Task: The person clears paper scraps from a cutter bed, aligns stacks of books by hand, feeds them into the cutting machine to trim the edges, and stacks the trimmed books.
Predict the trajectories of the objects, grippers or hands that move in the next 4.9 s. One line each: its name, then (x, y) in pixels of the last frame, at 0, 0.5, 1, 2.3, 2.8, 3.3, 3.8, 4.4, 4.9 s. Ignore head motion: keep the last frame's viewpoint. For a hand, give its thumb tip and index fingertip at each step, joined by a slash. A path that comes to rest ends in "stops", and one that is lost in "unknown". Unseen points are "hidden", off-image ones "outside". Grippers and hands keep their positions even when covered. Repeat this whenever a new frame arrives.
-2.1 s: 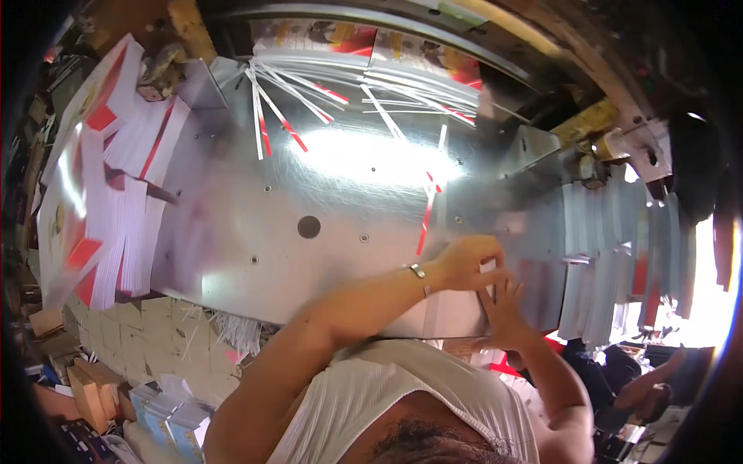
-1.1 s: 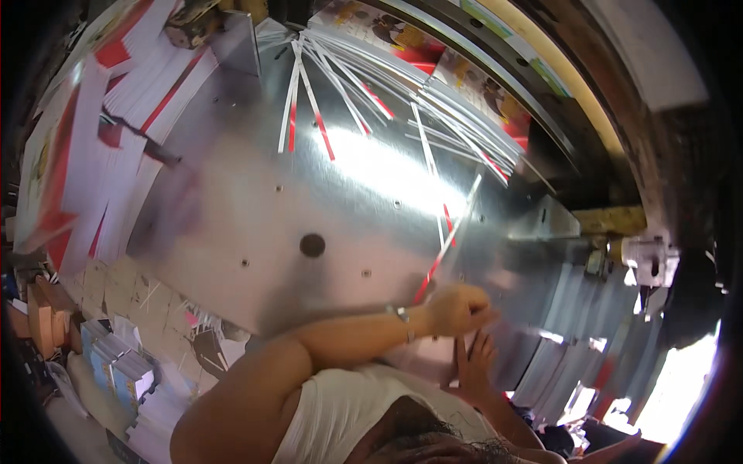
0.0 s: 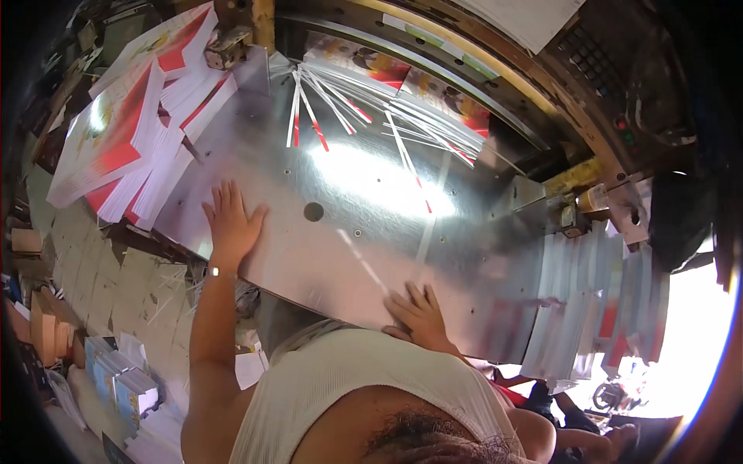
white and red paper strips: (377, 102) (385, 107) (396, 110) (346, 176) (211, 321) (216, 299) stops
stack of red and white books: (445, 102) (445, 102) (445, 102) (445, 102) (445, 102) (445, 102) (445, 102) (447, 105) (453, 133)
left hand: (262, 208)/(233, 182) (356, 126)/(363, 108) (366, 104)/(362, 80) (373, 226)/(371, 186) (237, 296)/(248, 291) (208, 290)/(218, 290) (243, 264)/(203, 245) (271, 248)/(259, 228) (273, 244)/(259, 224)
right hand: (387, 331)/(390, 299) (423, 159)/(443, 137) (427, 142)/(444, 124) (379, 162)/(394, 146) (277, 346)/(239, 317) (309, 313)/(289, 269) (466, 160)/(475, 156) (489, 121)/(488, 127) (489, 173)/(491, 165)

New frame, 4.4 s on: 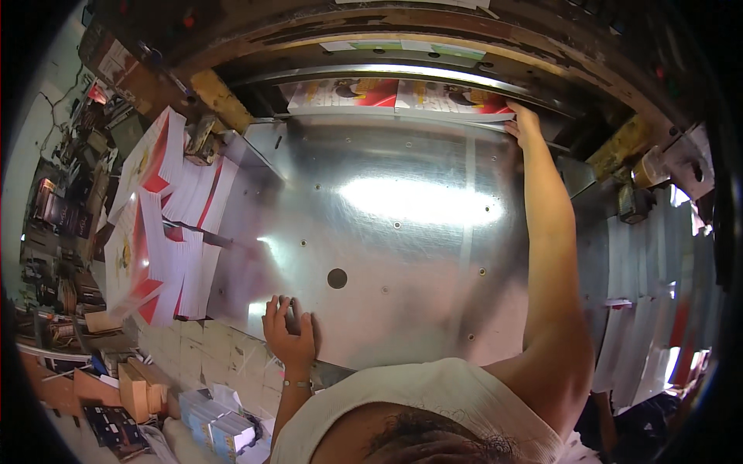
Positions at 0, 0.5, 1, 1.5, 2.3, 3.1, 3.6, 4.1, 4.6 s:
stack of red and white books: (455, 100) (470, 134) (344, 289) (308, 306) (313, 303) (313, 298) (315, 284) (328, 278) hidden
stack of red and white books: (342, 96) (342, 96) (342, 96) (342, 96) (351, 104) (515, 339) (521, 368) (335, 338) (292, 323)
left hand: (306, 317)/(290, 302) (306, 315)/(288, 300) (308, 325)/(285, 302) (270, 344)/(245, 322) (273, 345)/(249, 319) (264, 329)/(242, 297) (265, 301)/(242, 267) (265, 282)/(243, 253) (254, 277)/(249, 254)
right hand: (508, 99)/(510, 107) (526, 164)/(527, 152) (441, 288)/(444, 257) (402, 132)/(420, 126) (412, 115)/(411, 113) (516, 393)/(518, 390) (539, 401)/(538, 390) (511, 335)/(514, 317) (408, 335)/(385, 281)

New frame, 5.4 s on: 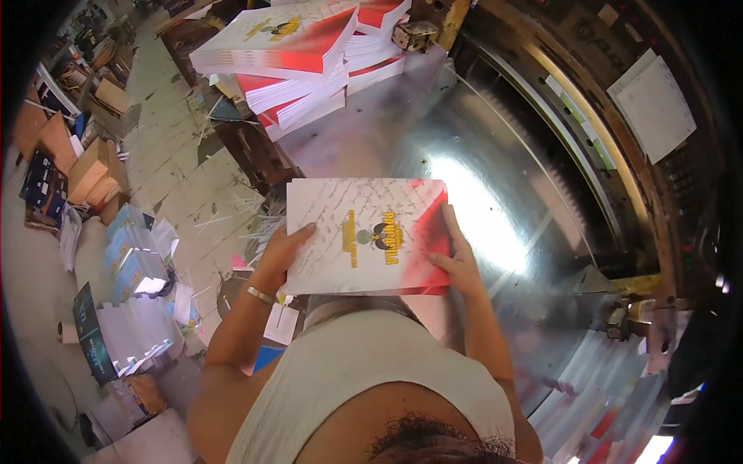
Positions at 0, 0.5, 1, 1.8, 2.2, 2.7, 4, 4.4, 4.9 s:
stack of red and white books: hidden (467, 213) (473, 237) (468, 235) (474, 232) (463, 243) (463, 243) (479, 239) hidden
stack of red and white books: (367, 235) (449, 243) (467, 257) (460, 255) (464, 253) (460, 262) (457, 260) (459, 262) (434, 237)
left hand: (312, 227)/(318, 225) (370, 244)/(371, 195) (409, 232)/(403, 180) (391, 225)/(392, 192) (399, 214)/(396, 190) (393, 229)/(392, 201) (382, 247)/(391, 224) (387, 246)/(398, 217) (368, 246)/(370, 215)
right hand: (428, 259)/(445, 208) (512, 284)/(526, 258) (509, 307)/(528, 283) (505, 306)/(517, 293) (508, 301)/(512, 289) (505, 318)/(510, 303) (488, 320)/(498, 302) (490, 319)/(510, 295) (495, 295)/(504, 270)

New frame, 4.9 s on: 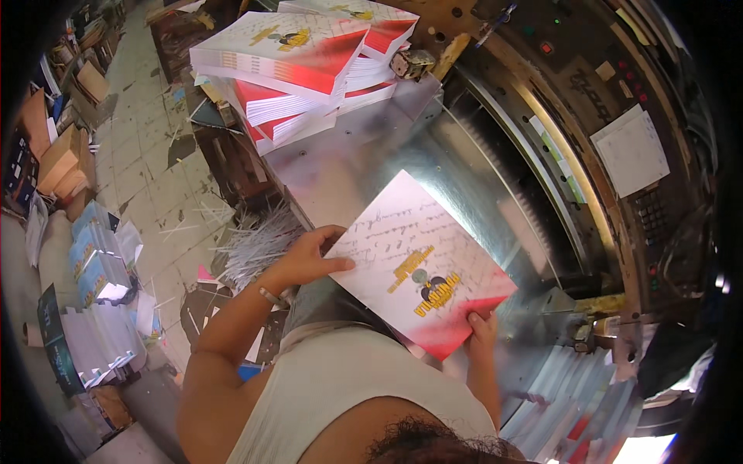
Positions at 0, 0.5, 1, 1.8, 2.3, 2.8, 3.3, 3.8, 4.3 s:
stack of red and white books: (420, 264) (383, 260) (382, 263) (342, 33) (321, 1) outside (379, 8) stops
left hand: (353, 270)/(353, 239) (319, 256)/(307, 236) (317, 270)/(320, 266) outside outside outside outside outside outside
right hand: (470, 317)/(477, 294) (439, 291)/(432, 280) (446, 294)/(438, 281) (444, 71)/(417, 58) (383, 1)/(370, 8) outside (423, 12)/(415, 19) (427, 10)/(420, 18) (429, 13)/(418, 19)

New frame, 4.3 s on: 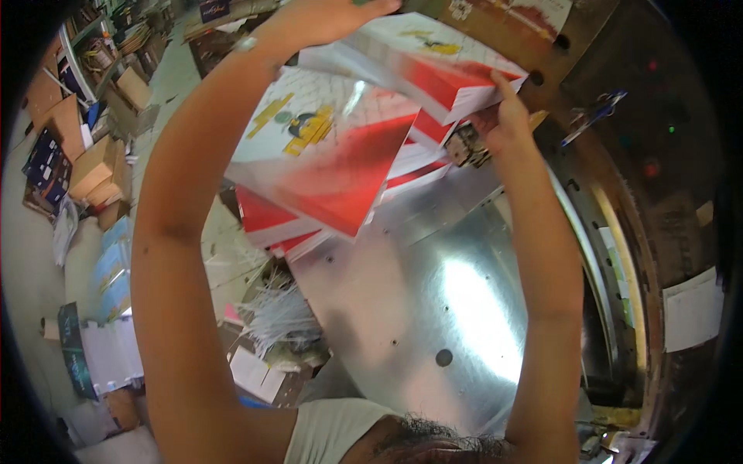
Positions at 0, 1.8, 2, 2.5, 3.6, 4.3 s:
left hand: outside (321, 234)/(330, 193) (366, 304)/(368, 267) (412, 389)/(441, 364) (415, 380)/(437, 352) (416, 380)/(439, 354)
right hand: (494, 69)/(478, 75) (521, 263)/(525, 248) (506, 373)/(515, 361) outside/(523, 463) unknown

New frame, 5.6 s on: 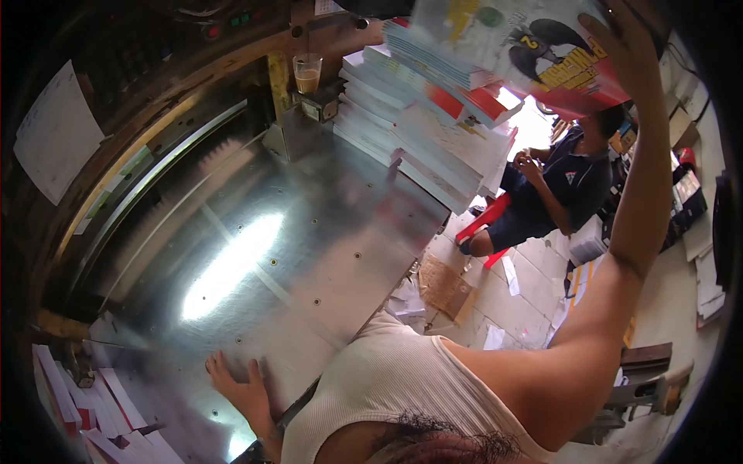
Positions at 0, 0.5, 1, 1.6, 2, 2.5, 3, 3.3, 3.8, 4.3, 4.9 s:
stack of untrimmed red and white books: (522, 49) (244, 291) (228, 333) (211, 324) (222, 327) (231, 312) (231, 311) (247, 314) (244, 331) (208, 338) (229, 307)
single red and white book: hidden hidden hidden (246, 350) (343, 179) (195, 256) hidden hidden hidden hidden hidden
left hand: (251, 365)/(219, 353) (232, 364)/(212, 333) (244, 389)/(215, 379) (230, 379)/(205, 377) (227, 377)/(206, 371) (231, 366)/(197, 360) (260, 374)/(239, 364) (217, 393)/(167, 387) (256, 375)/(231, 365) (203, 404)/(167, 401) (224, 397)/(195, 381)
right hand: (573, 6)/outside (314, 268)/(286, 228) (282, 314)/(261, 276) (290, 310)/(283, 290) (405, 150)/(408, 132) (270, 238)/(258, 223) (262, 272)/(230, 242) (313, 260)/(304, 243) (260, 280)/(229, 270) (256, 293)/(228, 274) (272, 305)/(255, 282)

